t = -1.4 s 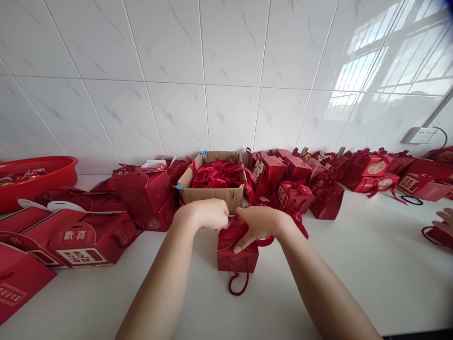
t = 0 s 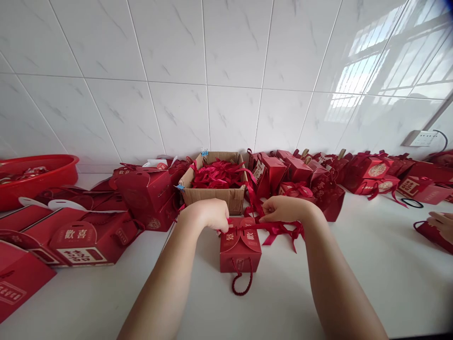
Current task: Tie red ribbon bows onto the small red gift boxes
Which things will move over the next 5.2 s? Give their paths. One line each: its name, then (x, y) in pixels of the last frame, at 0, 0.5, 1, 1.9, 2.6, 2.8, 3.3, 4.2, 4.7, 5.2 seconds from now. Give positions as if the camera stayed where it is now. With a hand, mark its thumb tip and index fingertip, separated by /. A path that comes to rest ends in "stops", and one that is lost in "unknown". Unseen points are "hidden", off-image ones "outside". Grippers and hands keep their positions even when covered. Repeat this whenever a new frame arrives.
red satin ribbon: (244, 226) (243, 224) (242, 223) (241, 217) (241, 217) (242, 217) (252, 220) (242, 229) (241, 230) (238, 232)
left hand: (223, 232)/(219, 234) (231, 219)/(222, 218) (227, 163)/(222, 168) (228, 153)/(214, 158) (228, 154)/(214, 158) (227, 155)/(214, 157) (244, 222)/(225, 221) (228, 225)/(222, 239) (225, 226)/(223, 241) (229, 221)/(217, 237)
right hand: (264, 222)/(276, 218) (258, 200)/(271, 204) (278, 163)/(285, 164) (280, 169)/(279, 145) (281, 169)/(280, 145) (281, 168)/(280, 145) (263, 177)/(259, 161) (245, 250)/(244, 213) (244, 251)/(243, 214) (242, 254)/(241, 215)

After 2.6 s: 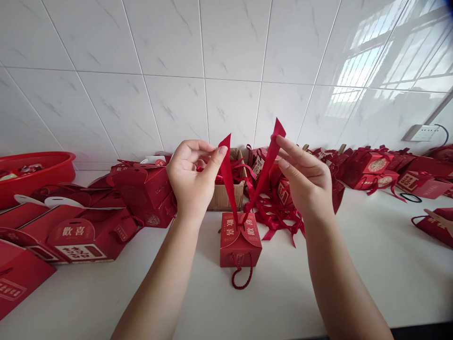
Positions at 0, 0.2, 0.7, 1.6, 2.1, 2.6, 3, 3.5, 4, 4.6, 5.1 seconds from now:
small red gift box with cord handle: (240, 241) (240, 241) (240, 241) (238, 244) (237, 244) (234, 246) (234, 247) (233, 249) (234, 248) (237, 250) (240, 246)
red satin ribbon: (240, 212) (241, 213) (251, 216) (241, 224) (240, 225) (237, 228) (240, 230) (236, 231) (239, 233) (241, 232) (236, 230)
left hand: (226, 149)/(212, 153) (225, 149)/(212, 152) (243, 217)/(224, 217) (227, 220)/(221, 234) (224, 222)/(222, 237) (228, 216)/(216, 233) (237, 223)/(231, 239) (228, 214)/(219, 235) (231, 214)/(222, 235) (234, 218)/(225, 239) (221, 214)/(211, 220)
right hand: (280, 164)/(279, 138) (281, 163)/(279, 139) (262, 173)/(258, 157) (244, 245)/(243, 209) (243, 247)/(242, 210) (241, 249)/(240, 211) (238, 251)/(239, 211) (237, 252)/(237, 213) (259, 212)/(253, 203) (271, 207)/(266, 197) (282, 192)/(277, 184)

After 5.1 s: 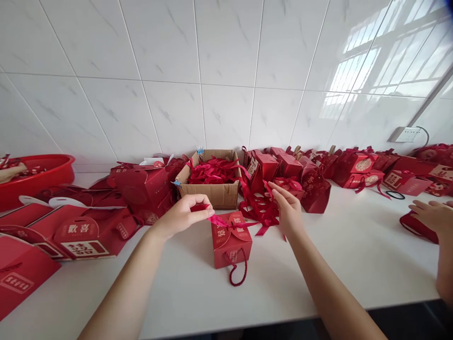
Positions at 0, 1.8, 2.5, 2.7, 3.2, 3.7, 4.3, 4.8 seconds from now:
small red gift box with cord handle: (231, 240) (231, 240) (231, 240) (238, 237) (242, 236) (246, 234) (243, 243) (243, 243)
red satin ribbon: (231, 225) (239, 215) (241, 210) (242, 207) (246, 208) (248, 213) (241, 228) (242, 227)
right hand: (272, 190)/(269, 182) (272, 154)/(270, 147) (272, 148)/(268, 143) (273, 146)/(266, 142) (277, 144)/(272, 140) (295, 137)/(296, 141) (265, 170)/(268, 177) (260, 206)/(266, 214)

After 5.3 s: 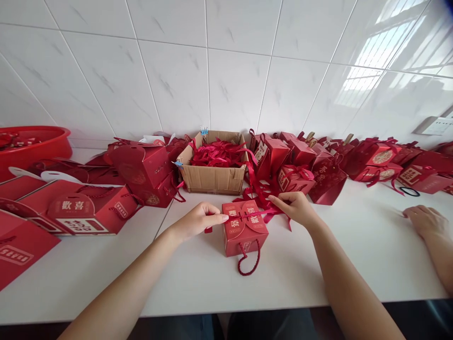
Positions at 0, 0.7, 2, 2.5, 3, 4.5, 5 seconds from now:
red satin ribbon: (245, 216) (248, 219) (255, 212) (258, 204) (257, 207) (253, 216) (254, 216)
left hand: (230, 217)/(208, 227) (234, 219)/(214, 230) (235, 220)/(224, 228) (263, 200)/(258, 199) (257, 199)/(255, 200) (273, 188)/(273, 201) (253, 213)/(249, 209)
right hand: (270, 199)/(290, 208) (262, 204)/(265, 226) (267, 205)/(262, 201) (260, 209)/(256, 202) (252, 212)/(249, 210) (246, 220)/(260, 230) (252, 208)/(269, 224)

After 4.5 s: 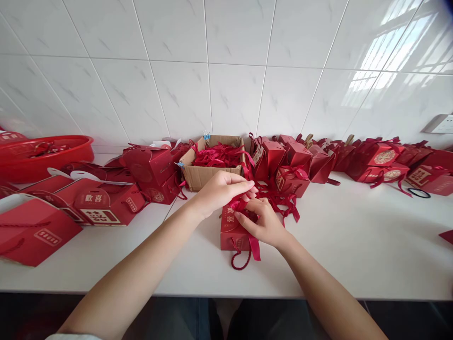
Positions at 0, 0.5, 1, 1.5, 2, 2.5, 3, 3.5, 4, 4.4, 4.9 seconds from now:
left hand: (257, 183)/(258, 195) (243, 207)/(242, 205) (238, 206)/(239, 206) (239, 209)/(237, 209) (234, 208)/(238, 209) (237, 212)/(236, 211) (235, 212)/(235, 215) (232, 214)/(232, 214) (235, 216)/(236, 214) (233, 216)/(235, 214) (233, 212)/(234, 214)
right hand: (238, 214)/(250, 223) (242, 203)/(258, 218) (242, 203)/(254, 203) (239, 214)/(238, 211) (239, 211)/(242, 224) (241, 209)/(244, 220) (240, 208)/(245, 221) (239, 209)/(243, 221) stops

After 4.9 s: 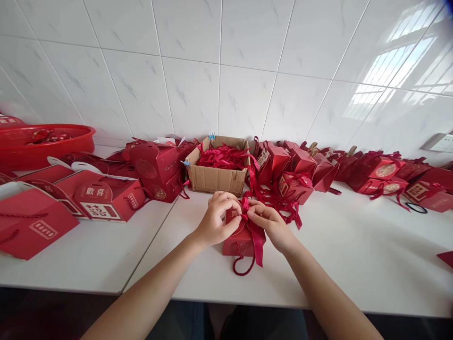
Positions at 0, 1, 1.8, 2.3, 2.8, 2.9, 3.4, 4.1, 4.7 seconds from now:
red satin ribbon: (248, 214) (249, 215) (249, 215) (248, 214) (242, 216) (239, 218) (242, 221) (240, 224) (239, 227)
left hand: (239, 215)/(240, 217) (244, 220)/(241, 218) (245, 219)/(242, 219) (246, 217)/(239, 223) (233, 216)/(234, 220) (232, 218)/(230, 222) (236, 217)/(237, 220) (237, 218)/(226, 223) (238, 217)/(226, 224)
right hand: (248, 212)/(248, 222) (246, 211)/(246, 222) (246, 211)/(246, 221) (251, 205)/(248, 215) (251, 214)/(251, 212) (250, 216)/(253, 218) (256, 203)/(249, 207) (245, 215)/(239, 218) (252, 224)/(238, 231)

